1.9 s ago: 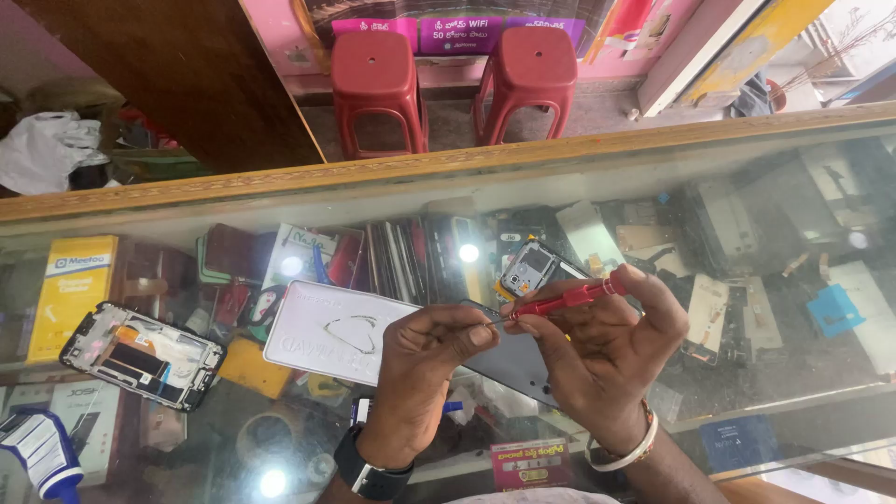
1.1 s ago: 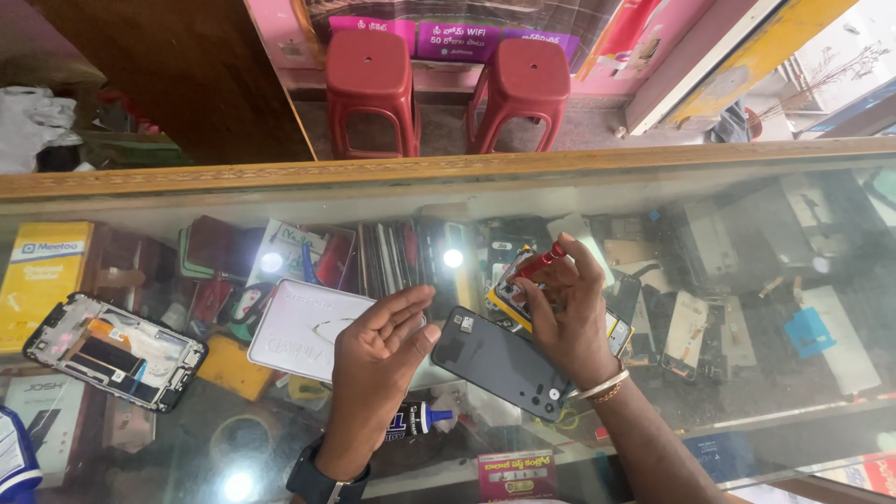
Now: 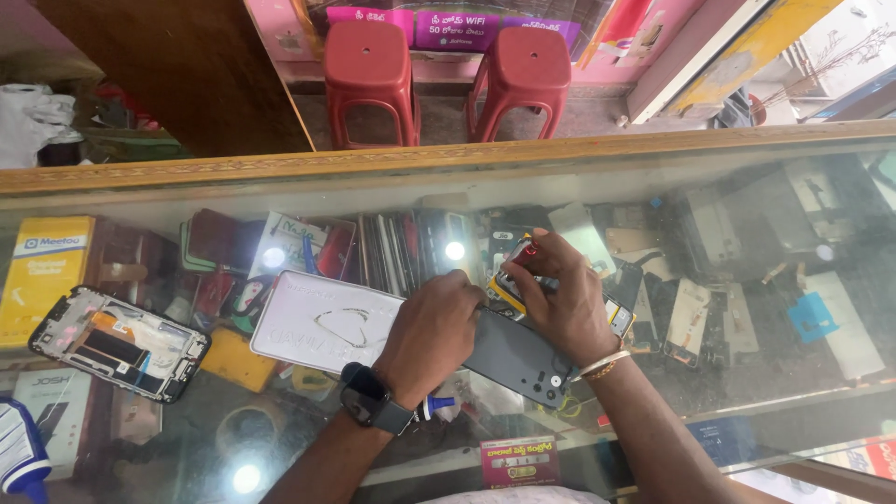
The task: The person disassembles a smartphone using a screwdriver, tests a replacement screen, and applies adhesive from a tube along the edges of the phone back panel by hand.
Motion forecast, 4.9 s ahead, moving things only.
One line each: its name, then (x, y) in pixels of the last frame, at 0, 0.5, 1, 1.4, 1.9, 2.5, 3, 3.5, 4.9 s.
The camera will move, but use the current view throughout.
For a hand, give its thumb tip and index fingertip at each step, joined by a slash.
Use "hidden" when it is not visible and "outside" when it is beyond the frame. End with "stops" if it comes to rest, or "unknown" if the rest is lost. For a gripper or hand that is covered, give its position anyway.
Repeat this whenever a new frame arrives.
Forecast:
red precision screwdriver: (525, 255) (512, 255) (521, 261) (528, 261) (516, 255) (527, 253) (615, 309) (607, 315) (634, 234)
left hand: (475, 309)/(476, 307) (470, 311)/(473, 302) (489, 334)/(479, 327) (503, 361)/(510, 346) (519, 372)/(527, 364) (517, 355)/(519, 334) (507, 349)/(497, 322) (510, 350)/(499, 323) (462, 323)/(459, 286)
right hand: (511, 271)/(541, 227) (508, 267)/(528, 229) (514, 281)/(534, 237) (515, 274)/(551, 231) (510, 276)/(534, 225) (515, 270)/(546, 225) (589, 325)/(693, 278) (579, 333)/(676, 291) (608, 251)/(673, 209)

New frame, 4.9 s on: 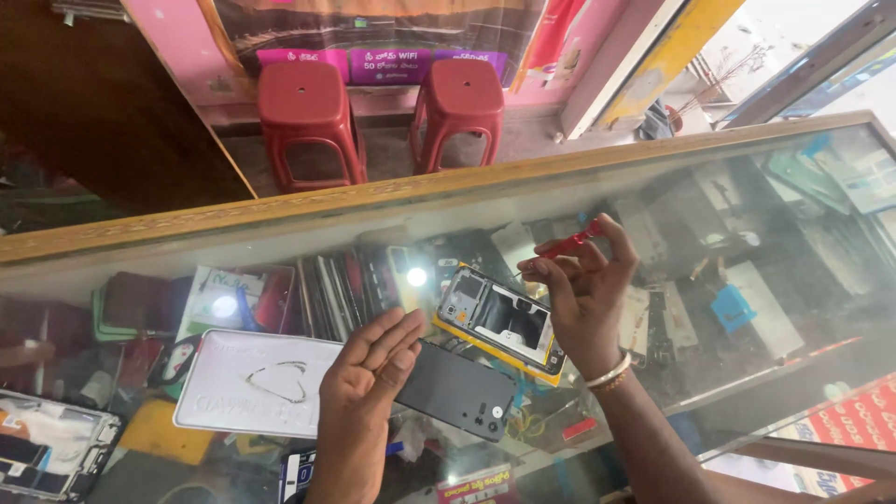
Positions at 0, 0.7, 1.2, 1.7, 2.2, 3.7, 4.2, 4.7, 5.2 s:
red precision screwdriver: (567, 245) (532, 246) (529, 245) (525, 247) (524, 254) (517, 251) (545, 322) (538, 331) (511, 286)
left hand: (406, 351)/(403, 313) (364, 349)/(369, 312) (305, 351)/(306, 311) (280, 412)/(278, 406) (285, 404)/(276, 399) (420, 373)/(405, 347) (453, 374)/(439, 351) (458, 372)/(444, 348) (433, 363)/(409, 307)
right hand: (545, 263)/(598, 219) (519, 262)/(551, 221) (524, 262)/(541, 224) (503, 259)/(541, 236) (502, 262)/(542, 231) (510, 268)/(537, 225) (521, 349)/(603, 284) (514, 348)/(593, 300) (503, 305)/(545, 263)

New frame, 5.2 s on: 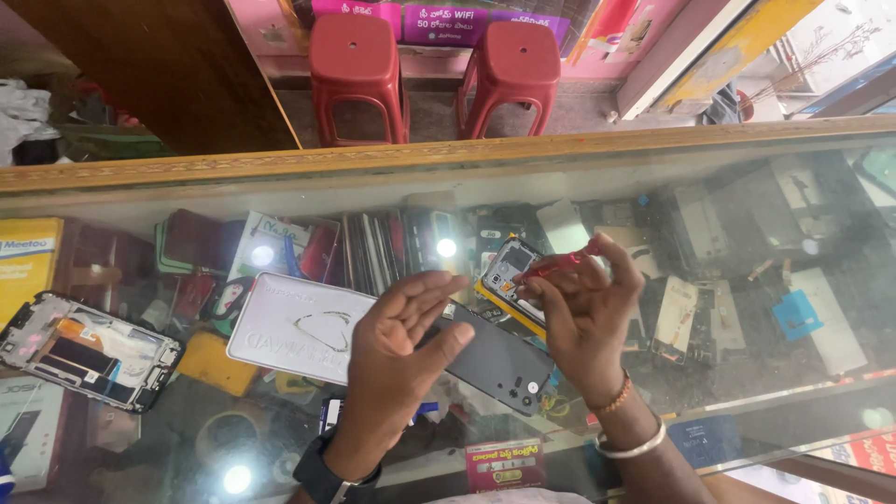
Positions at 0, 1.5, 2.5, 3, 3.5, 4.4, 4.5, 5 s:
red precision screwdriver: (554, 265) (522, 266) (536, 267) (523, 269) (514, 270) (526, 260) (561, 266) (598, 327)
left hand: (469, 334)/(448, 275) (315, 386)/(318, 373) (309, 351)/(305, 352) (304, 330)/(299, 333) (319, 345)/(321, 342) (402, 339)/(393, 335) (427, 343)/(415, 334) (490, 363)/(475, 336)
right hand: (543, 283)/(595, 244) (516, 286)/(547, 247) (515, 283)/(559, 242) (509, 283)/(543, 249) (504, 290)/(528, 253) (517, 283)/(552, 235) (546, 285)/(600, 234) (567, 343)/(673, 293)

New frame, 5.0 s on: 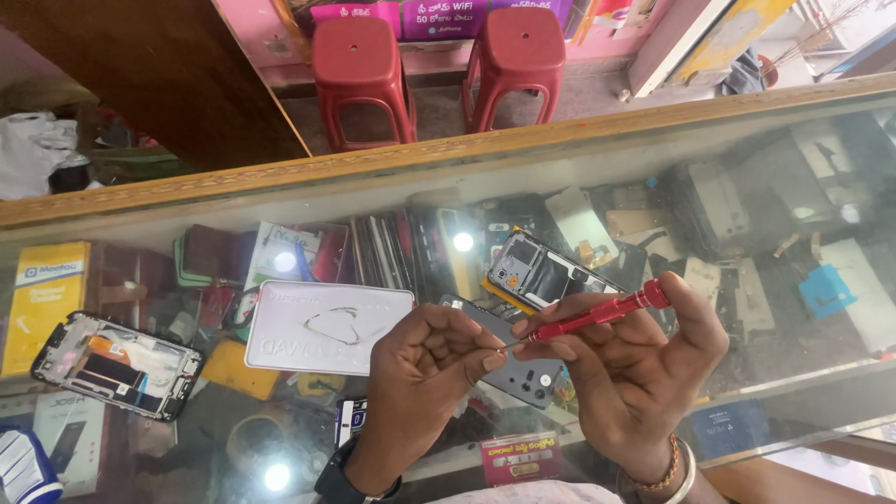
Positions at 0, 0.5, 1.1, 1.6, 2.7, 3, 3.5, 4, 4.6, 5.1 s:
red precision screwdriver: (592, 316) (584, 320) (629, 329) (664, 330) (626, 332) (644, 329) (629, 316) (629, 323) stops
left hand: (492, 358)/(475, 332) (494, 360)/(479, 332) (548, 375)/(538, 317) (511, 344)/(498, 287) (274, 337)/(280, 318) (290, 400)/(297, 385) (463, 356)/(465, 347) (482, 314)/(482, 301) (478, 288)/(473, 289) (480, 309)/(475, 301)
right hand: (565, 335)/(665, 278) (561, 339)/(652, 283) (610, 350)/(690, 310) (648, 347)/(713, 318) (606, 333)/(636, 323) (622, 331)/(620, 333) (624, 338)/(666, 308) (622, 340)/(671, 308) (608, 333)/(657, 303) (615, 337)/(660, 304)

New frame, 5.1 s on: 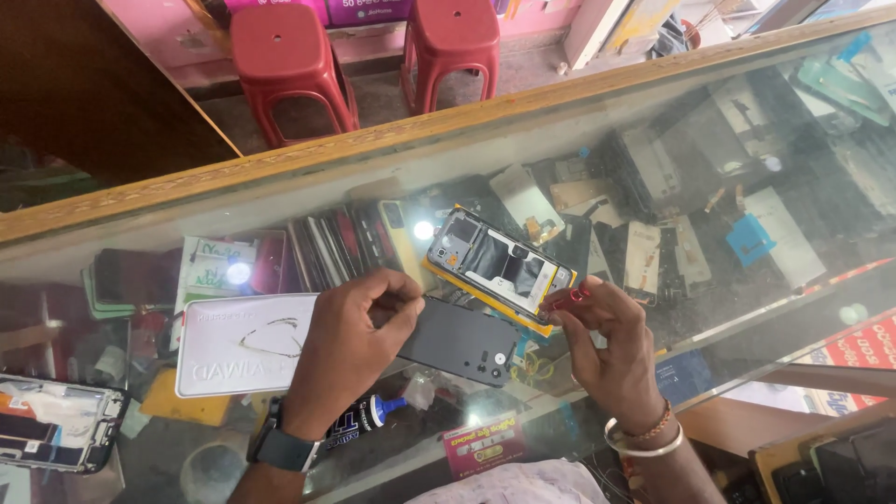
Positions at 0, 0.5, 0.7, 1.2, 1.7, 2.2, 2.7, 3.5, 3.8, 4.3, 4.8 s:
red precision screwdriver: (566, 300) (603, 299) (572, 303) (562, 316) (564, 316) (569, 315) (567, 322) (567, 325) (660, 279) (629, 273) (615, 269)
left hand: (418, 306)/(413, 298) (438, 326)/(447, 313) (449, 338)/(458, 326) (466, 358)/(470, 342) (468, 360)/(474, 334) (473, 362)/(483, 354) (475, 359)/(477, 357) (470, 355)/(474, 342) (450, 344)/(454, 332) (444, 342)/(448, 326) (445, 348)/(445, 332)
right hand: (560, 316)/(597, 278) (581, 322)/(662, 267) (549, 326)/(639, 268) (534, 340)/(629, 286) (535, 338)/(630, 286) (541, 334)/(637, 288) (536, 341)/(638, 287) (543, 340)/(639, 299) (633, 288)/(726, 259) (605, 288)/(671, 257) (593, 286)/(651, 256)

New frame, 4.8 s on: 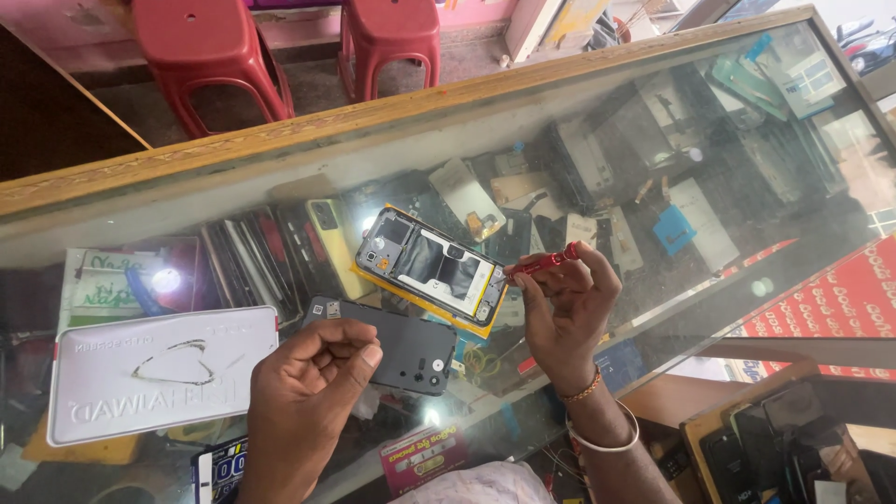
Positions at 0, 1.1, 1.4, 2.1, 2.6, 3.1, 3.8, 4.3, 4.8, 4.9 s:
red precision screwdriver: (542, 262) (520, 263) (520, 263) (526, 254) (507, 251) (521, 261) (545, 311) (530, 318) (568, 298) (573, 285)
left hand: (374, 354)/(373, 337) (375, 353)/(374, 343) (384, 354)/(383, 341) (432, 370)/(436, 351) (411, 331)/(415, 314) (409, 317)/(408, 296) (436, 349)/(433, 323) (433, 347)/(427, 324) (449, 349)/(440, 298) (428, 341)/(420, 293)
right hand: (523, 280)/(574, 247) (506, 270)/(546, 244) (506, 269)/(546, 247) (514, 276)/(551, 235) (493, 275)/(531, 231) (511, 280)/(552, 237) (510, 328)/(616, 285) (497, 332)/(599, 291) (541, 311)/(627, 277) (549, 299)/(624, 264)

